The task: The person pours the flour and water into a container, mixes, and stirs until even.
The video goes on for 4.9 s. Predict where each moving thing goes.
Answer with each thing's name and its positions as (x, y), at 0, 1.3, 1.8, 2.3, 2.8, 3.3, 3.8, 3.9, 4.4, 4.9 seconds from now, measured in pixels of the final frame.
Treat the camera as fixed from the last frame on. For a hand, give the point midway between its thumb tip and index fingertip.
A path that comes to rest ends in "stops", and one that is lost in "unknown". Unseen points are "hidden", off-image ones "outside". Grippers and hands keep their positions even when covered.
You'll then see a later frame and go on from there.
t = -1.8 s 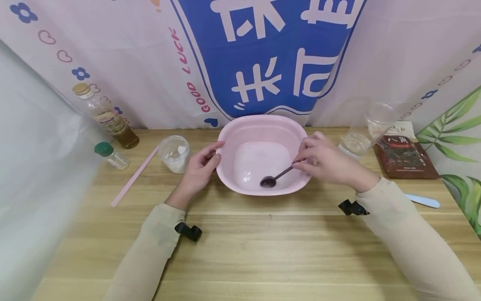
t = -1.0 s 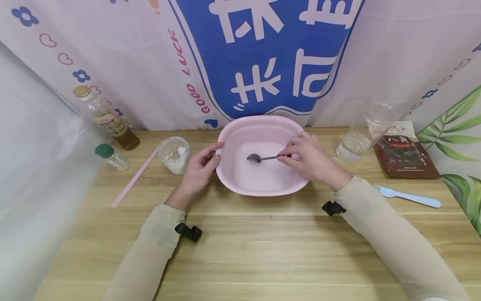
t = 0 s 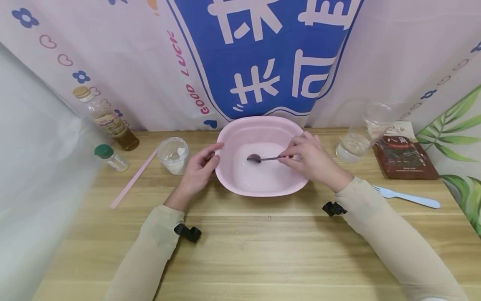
dark brown spoon: (268, 159) (275, 160) (278, 161) (275, 167) (290, 156) (270, 162) (283, 162) (286, 157) (262, 169) (272, 157)
right hand: (275, 161) (281, 160) (285, 160) (284, 166) (295, 157) (276, 164) (289, 162) (289, 159) (270, 170) (277, 160)

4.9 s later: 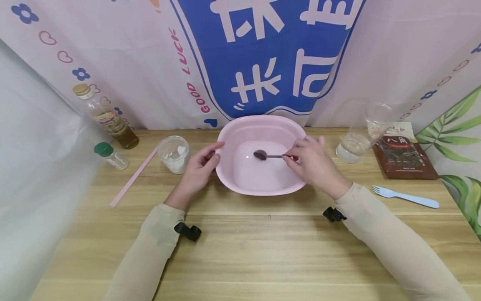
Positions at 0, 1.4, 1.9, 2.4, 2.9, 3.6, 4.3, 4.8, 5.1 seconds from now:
dark brown spoon: (273, 156) (291, 152) (279, 167) (280, 153) (282, 162) (279, 152) (277, 170) (275, 154) (289, 149)
right hand: (278, 159) (296, 152) (287, 162) (285, 153) (288, 157) (282, 152) (284, 165) (280, 155) (292, 151)

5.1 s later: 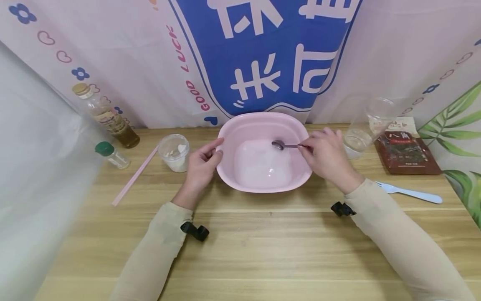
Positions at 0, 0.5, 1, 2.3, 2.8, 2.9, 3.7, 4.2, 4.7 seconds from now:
dark brown spoon: (289, 146) (274, 154) (280, 167) (277, 149) (271, 147) (263, 150) (292, 151) (271, 158) (286, 158)
right hand: (292, 148) (278, 157) (287, 165) (282, 148) (269, 150) (264, 154) (294, 152) (277, 159) (293, 156)

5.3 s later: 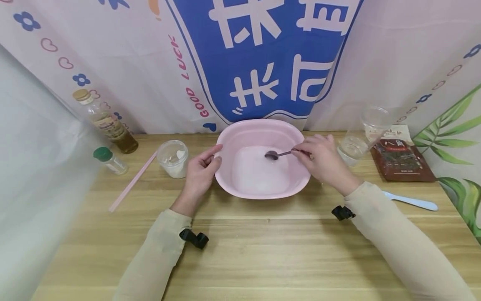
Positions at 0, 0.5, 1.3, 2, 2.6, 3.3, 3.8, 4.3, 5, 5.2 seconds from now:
dark brown spoon: (283, 154) (279, 177) (291, 165) (263, 161) (294, 154) (264, 175) (288, 158) (267, 179) (288, 160) (278, 168)
right hand: (286, 153) (286, 170) (296, 162) (268, 161) (292, 152) (270, 173) (289, 160) (273, 178) (290, 162) (283, 170)

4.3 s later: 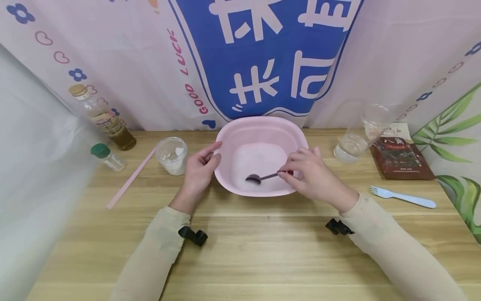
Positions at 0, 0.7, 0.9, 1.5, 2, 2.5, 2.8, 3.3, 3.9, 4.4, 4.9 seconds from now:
dark brown spoon: (267, 176) (288, 157) (278, 166) (263, 179) (268, 159) (290, 159) (277, 171) (273, 154) (262, 159) (284, 170) (282, 150)
right hand: (273, 175) (290, 160) (283, 168) (271, 180) (274, 163) (295, 157) (283, 166) (279, 152) (266, 163) (291, 166) (286, 150)

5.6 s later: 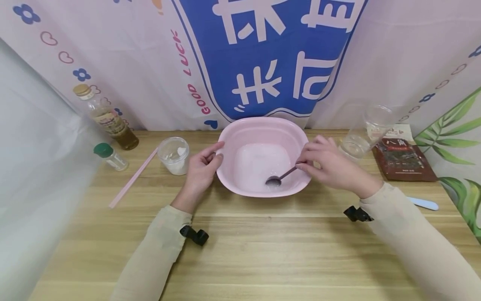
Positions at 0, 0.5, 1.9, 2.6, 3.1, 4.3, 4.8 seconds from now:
dark brown spoon: (285, 175) (266, 155) (285, 170) (264, 165) (286, 156) (279, 158) (279, 177)
right hand: (290, 168) (271, 154) (286, 166) (268, 164) (287, 155) (281, 159) (284, 175)

